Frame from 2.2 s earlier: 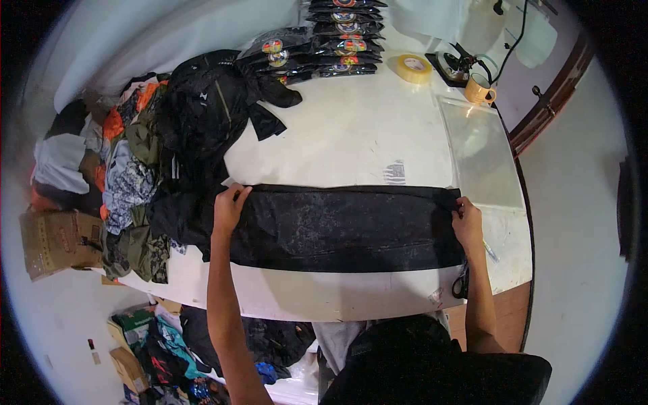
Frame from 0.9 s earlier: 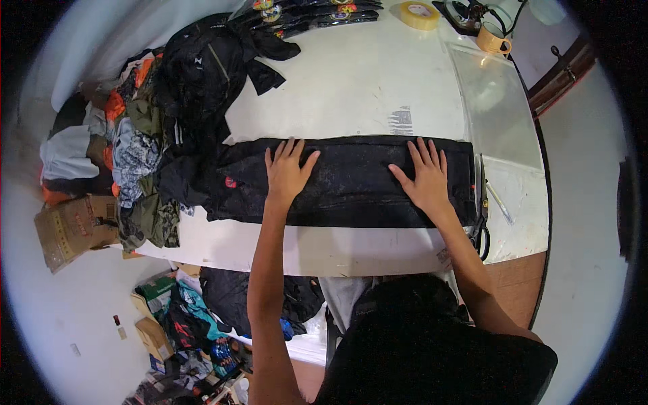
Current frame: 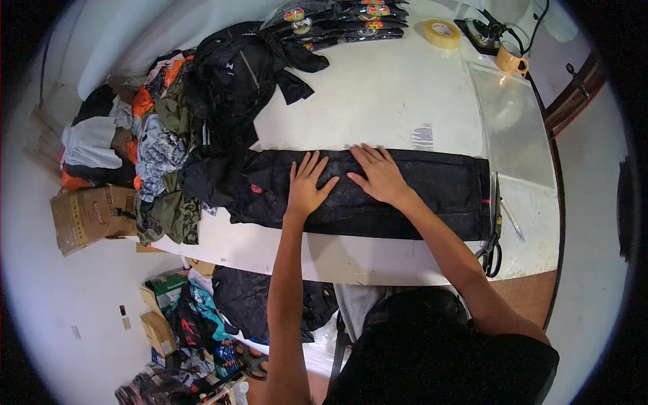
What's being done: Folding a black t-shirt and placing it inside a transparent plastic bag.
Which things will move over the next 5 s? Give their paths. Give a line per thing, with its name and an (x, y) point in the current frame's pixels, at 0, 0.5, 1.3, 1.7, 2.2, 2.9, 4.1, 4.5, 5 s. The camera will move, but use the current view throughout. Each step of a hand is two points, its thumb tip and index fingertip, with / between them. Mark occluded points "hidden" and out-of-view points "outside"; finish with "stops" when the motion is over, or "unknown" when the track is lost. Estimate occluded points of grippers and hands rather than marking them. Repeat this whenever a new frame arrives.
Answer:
black garment with red logo: (344, 197) (339, 196) (340, 192) (345, 191) (355, 189) (361, 189) (346, 192) (331, 188) (323, 190)
left hand: (337, 180)/(327, 158) (281, 155)/(281, 146) (313, 156)/(306, 139) (338, 202)/(335, 176) (367, 184)/(364, 163) (361, 192)/(353, 172) (349, 174)/(335, 155) (278, 162)/(265, 161) (241, 162)/(249, 148)
right hand: (351, 172)/(355, 148) (357, 163)/(361, 152) (372, 151)/(374, 146) (377, 152)/(372, 147) (373, 184)/(381, 162) (459, 178)/(457, 162) (392, 183)/(397, 162) (392, 191)/(407, 160) (398, 191)/(409, 160)

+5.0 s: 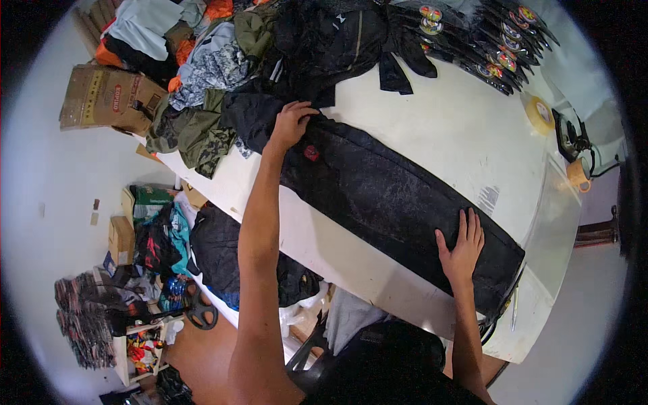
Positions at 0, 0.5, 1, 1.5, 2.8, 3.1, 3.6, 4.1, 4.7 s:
black garment with red logo: (375, 192) (372, 187) (373, 184) (368, 183) (378, 182) (379, 184) (370, 175) (334, 172) (323, 187)
left hand: (302, 119)/(317, 110) (308, 120)/(324, 114) (305, 115)/(315, 108) (346, 139)/(336, 116) (281, 168)/(272, 164) (284, 176)/(275, 160) (292, 174)/(280, 155) (302, 176)/(283, 157) (273, 171)/(255, 159)
right hand: (441, 232)/(465, 211) (444, 236)/(467, 214) (444, 235)/(467, 213) (442, 230)/(464, 210) (309, 213)/(304, 187) (289, 201)/(289, 170) (269, 144)/(271, 133) (245, 107)/(233, 100) (351, 70)/(348, 56)

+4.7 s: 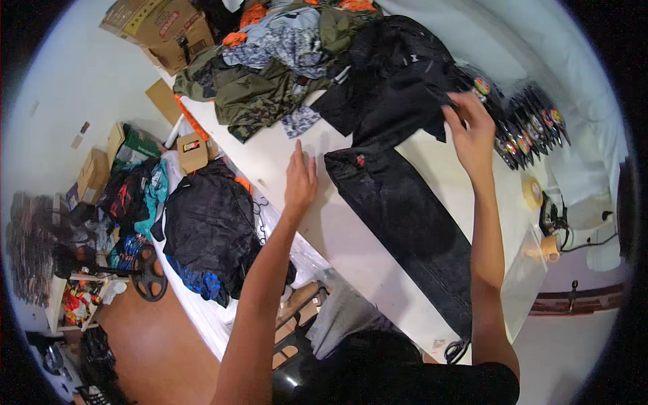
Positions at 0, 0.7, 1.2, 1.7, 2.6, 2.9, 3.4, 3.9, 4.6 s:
black garment with red logo: (390, 187) (422, 238) (430, 245) (435, 249) (424, 243) (423, 242) (431, 244) (433, 248) (425, 250)
left hand: (312, 159)/(297, 142) (316, 161)/(304, 142) (319, 161)/(306, 145) (312, 169)/(302, 157) (366, 223)/(368, 224) (378, 228)/(377, 228) (379, 243)/(377, 235) (382, 242)/(382, 233) (384, 237)/(374, 234)
right hand: (444, 109)/(446, 98) (454, 259)/(461, 252) (486, 277)/(489, 272) (462, 238)/(467, 223) (415, 172)/(414, 171) (416, 182)/(420, 178) (387, 240)/(402, 226) (390, 245)/(391, 239) (426, 220)/(430, 215)

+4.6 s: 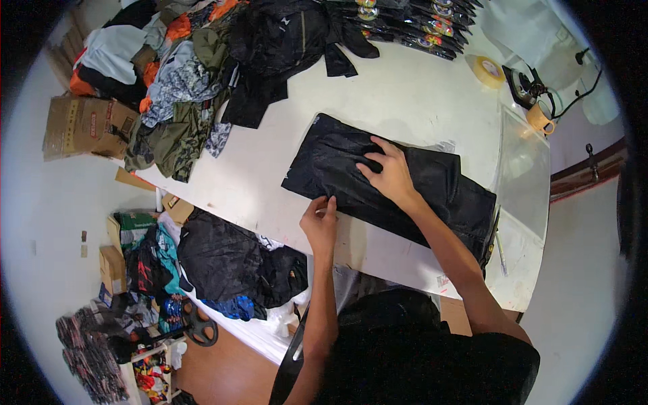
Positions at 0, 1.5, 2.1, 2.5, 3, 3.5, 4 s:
large black tailor's scissors: (489, 253) (489, 253) (483, 266) (539, 265) (591, 207) (589, 185) (586, 175)
brown wooden door: (587, 174) (587, 174) (587, 174) (587, 174) (604, 198) (600, 179) (606, 164)
left hand: (333, 197)/(325, 198) (439, 200)/(442, 195) (437, 215)/(437, 209) (505, 256)/(506, 249) (521, 268)/(530, 248) (517, 274)/(524, 248) (507, 273)/(520, 248)
right hand: (367, 159)/(368, 152) (479, 240)/(483, 239) (465, 291)/(471, 288) (525, 279)/(521, 276) (579, 209)/(581, 211) (579, 186)/(582, 189) (578, 172)/(580, 173)

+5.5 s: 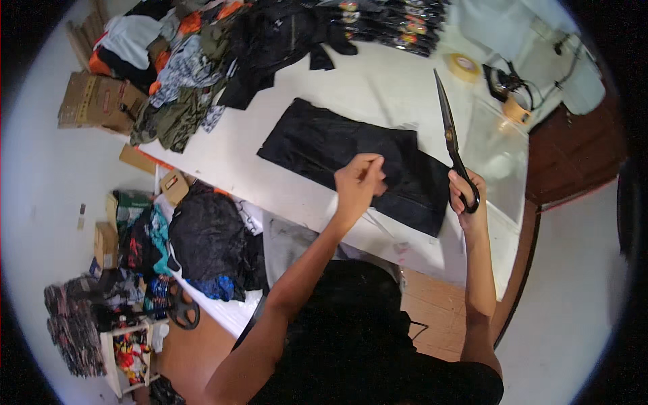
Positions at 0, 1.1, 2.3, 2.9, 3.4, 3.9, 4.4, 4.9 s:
black garment with red logo: (354, 157) (354, 157) (348, 164) (345, 164) (347, 167) (343, 163) (339, 162) (336, 157)
large black tailor's scissors: (453, 147) (332, 126) (386, 110) (396, 115) (404, 117) (399, 116) (401, 119) (395, 123)
left hand: (380, 161)/(379, 163) (309, 177)/(311, 169) (329, 114)/(329, 112) (330, 113)/(329, 113) (333, 119)/(333, 118) (331, 114)/(332, 113) (330, 114)/(331, 114) (328, 108)/(330, 109)
right hand: (451, 170)/(457, 187) (336, 162)/(351, 164) (393, 135)/(407, 127) (406, 141)/(417, 132) (414, 143)/(426, 135) (409, 141)/(422, 133) (411, 144)/(425, 134) (408, 147)/(415, 131)

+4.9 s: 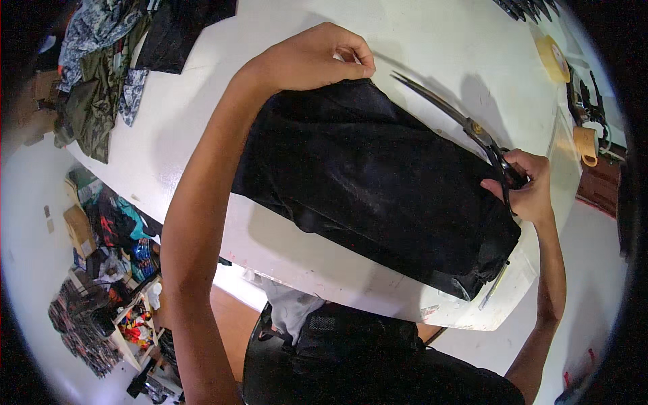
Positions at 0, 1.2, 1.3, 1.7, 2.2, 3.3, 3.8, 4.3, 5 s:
black garment with red logo: (375, 180) (358, 184) (358, 184) (358, 184) (363, 179) (384, 183) (394, 184) (396, 179) (396, 191)
large black tailor's scissors: (481, 137) (476, 97) (470, 93) (393, 146) (391, 158) (464, 69) (472, 89) stops
left hand: (372, 75)/(372, 72) (156, 159)/(164, 148) (146, 210)/(152, 199) (238, 206)/(223, 196) (282, 156)/(273, 142) (248, 189)/(247, 186) (297, 173)/(287, 177) (279, 171)/(289, 169) (301, 175)/(290, 168)
right hand: (485, 182)/(503, 163) (483, 136)/(490, 131) (479, 135)/(488, 131) (412, 182)/(424, 175) (416, 192)/(431, 191) (470, 101)/(477, 88) (354, 86)/(362, 67) (338, 73)/(341, 73) (343, 88)/(351, 68)

